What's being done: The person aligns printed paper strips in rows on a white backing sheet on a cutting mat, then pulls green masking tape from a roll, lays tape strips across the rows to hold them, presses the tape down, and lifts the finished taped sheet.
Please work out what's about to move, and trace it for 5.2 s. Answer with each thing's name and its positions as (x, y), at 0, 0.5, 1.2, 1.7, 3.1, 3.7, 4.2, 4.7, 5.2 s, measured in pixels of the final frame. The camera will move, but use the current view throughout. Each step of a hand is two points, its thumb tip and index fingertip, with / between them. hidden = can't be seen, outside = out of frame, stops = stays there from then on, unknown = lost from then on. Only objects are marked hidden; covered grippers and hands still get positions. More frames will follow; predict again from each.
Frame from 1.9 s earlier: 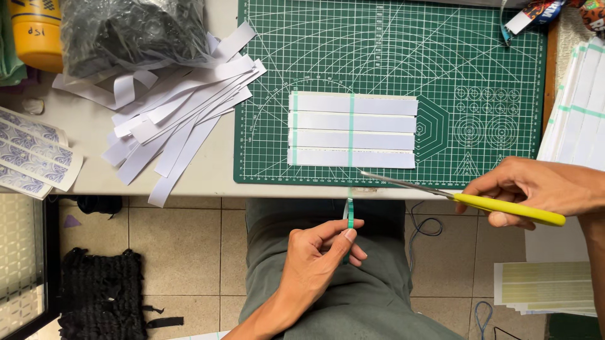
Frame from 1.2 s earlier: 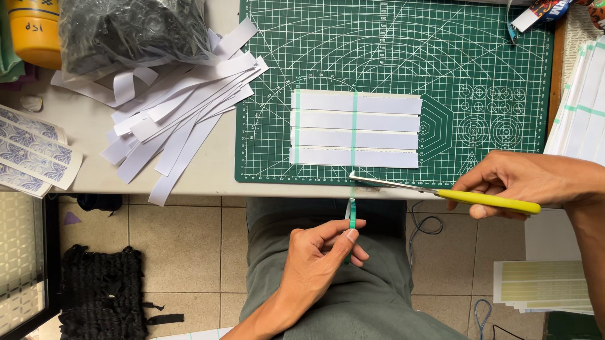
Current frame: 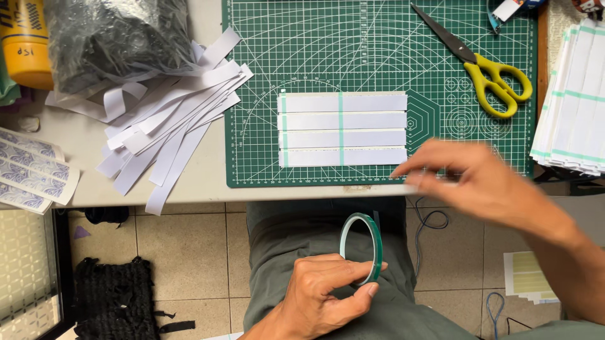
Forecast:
green tape roll: (361, 248) (365, 250) (393, 230) stops
left hand: (373, 289)/(380, 266) (377, 290)/(384, 268) (402, 255)/(407, 244) (409, 239)/(417, 239) (406, 233)/(415, 234) stops
right hand: (410, 178)/(398, 168) (384, 218)/(381, 220) (416, 89)/(415, 83) (405, 81)/(407, 75) (400, 84)/(405, 82) (400, 84)/(405, 82) (400, 84)/(405, 82) (401, 86)/(408, 69) (417, 109)/(403, 96)

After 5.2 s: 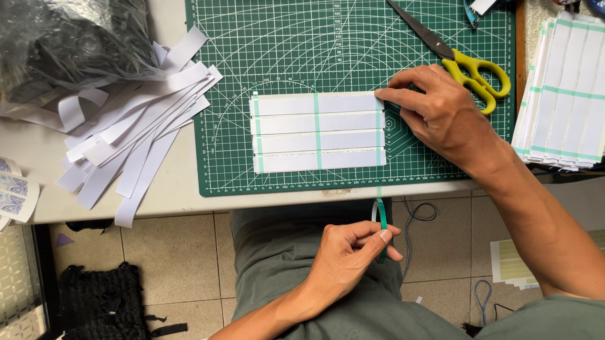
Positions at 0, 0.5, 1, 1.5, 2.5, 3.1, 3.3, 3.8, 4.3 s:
right hand: (397, 106)/(382, 93) (406, 120)/(380, 105) (406, 124)/(381, 111) (414, 132)/(378, 129) (421, 150)/(379, 145) (422, 158)/(382, 146) (420, 164)/(383, 153) (412, 164)/(385, 154) (410, 164)/(385, 154)

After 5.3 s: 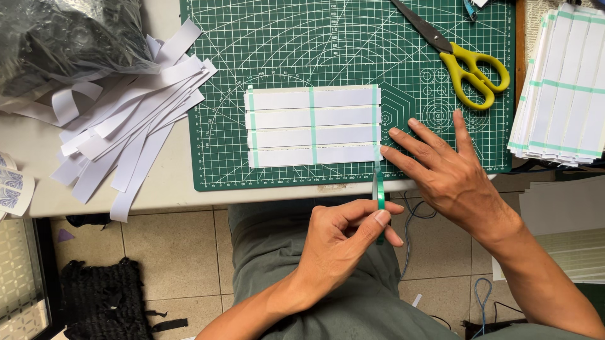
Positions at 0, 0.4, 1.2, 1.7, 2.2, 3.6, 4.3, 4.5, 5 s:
green tape roll: (379, 206) (375, 195) (365, 167) (366, 162) (365, 162) (366, 165) (368, 183) (371, 188) (380, 204)
left hand: (386, 213)/(400, 209) (382, 205)/(395, 199) (366, 172)/(384, 171) (366, 167)/(384, 167) (366, 168)/(384, 166) (367, 172)/(383, 172) (371, 189)/(386, 189) (376, 195)/(390, 194) (387, 209)/(401, 209)
right hand: (406, 169)/(382, 150) (405, 170)/(380, 153) (403, 171)/(378, 154) (401, 170)/(379, 153) (399, 169)/(371, 157) (398, 169)/(376, 154) (402, 162)/(382, 151) (403, 160)/(385, 150) (398, 159)/(374, 142)

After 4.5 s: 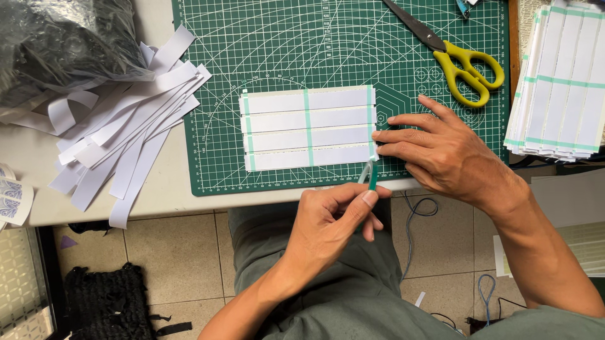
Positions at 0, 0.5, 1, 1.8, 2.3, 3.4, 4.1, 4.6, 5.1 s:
yellow-handled scissors: (442, 48) (442, 48) (442, 48) (442, 48) (442, 48) (493, 156) (476, 185) (492, 188) (460, 79)
green tape roll: (369, 189) (378, 204) (381, 212) (375, 213) (374, 215) (374, 215) (374, 216) (375, 247) (160, 160)
left hand: (374, 195)/(388, 194) (385, 209)/(400, 209) (389, 219)/(402, 216) (385, 221)/(398, 217) (382, 223)/(395, 220) (382, 221)/(396, 218) (384, 222)/(397, 219) (383, 264)/(391, 258) (201, 189)/(192, 166)
right hand: (401, 159)/(382, 150) (395, 159)/(371, 142) (395, 164)/(372, 146) (404, 174)/(373, 163) (401, 168)/(376, 159) (514, 201)/(471, 158) (497, 212)/(470, 195) (507, 207)/(474, 189) (474, 102)/(482, 67)

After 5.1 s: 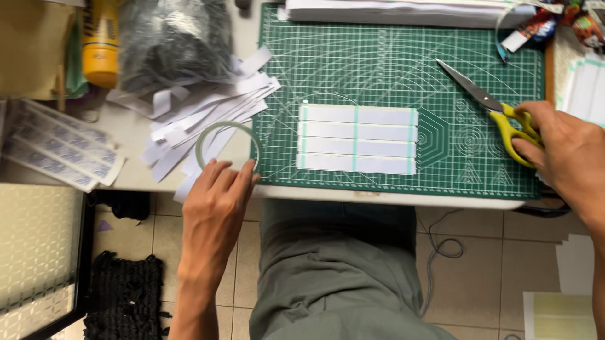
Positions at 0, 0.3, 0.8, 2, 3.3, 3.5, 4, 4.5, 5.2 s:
green tape roll: (229, 151) (229, 140) stops
white backing sheet with taped strips: (356, 139) (356, 139) (356, 139) (358, 138) (357, 137) (356, 137) (364, 136) (391, 82) (362, 152)
left hand: (255, 182)/(251, 161) (247, 169)/(240, 151) (298, 160)/(293, 148) (304, 151)/(298, 136) (300, 151)/(294, 137) (300, 142)/(289, 122) (325, 121)/(326, 113) (326, 77)/(328, 66) (278, 154)/(295, 148)
right hand: (511, 139)/(521, 108) (489, 125)/(494, 105) (361, 96)/(364, 82) (363, 101)/(369, 95) (346, 120)/(360, 113) (349, 119)/(360, 114) (383, 127)/(376, 113) (444, 85)/(434, 62) (410, 187)/(405, 171)

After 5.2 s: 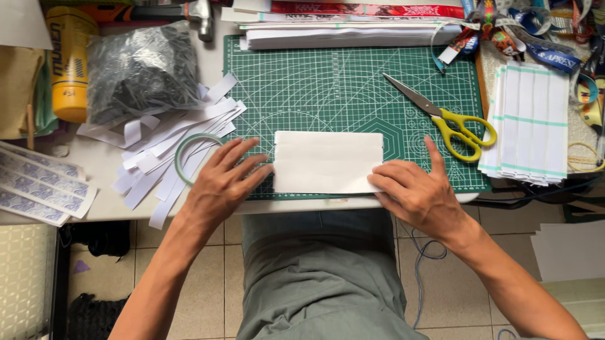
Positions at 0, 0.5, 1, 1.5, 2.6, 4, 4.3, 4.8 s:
left hand: (252, 172)/(268, 165) (329, 160)/(332, 144) (357, 159)/(360, 142) (360, 158)/(360, 143) (362, 159)/(362, 145) (370, 185)/(362, 143) stops
right hand: (378, 191)/(371, 177) (382, 172)/(379, 150) (382, 120)/(370, 107) (373, 126)/(371, 117) (383, 135)/(369, 117) (385, 193)/(387, 183) (386, 188)/(387, 181) (383, 186)/(386, 177)

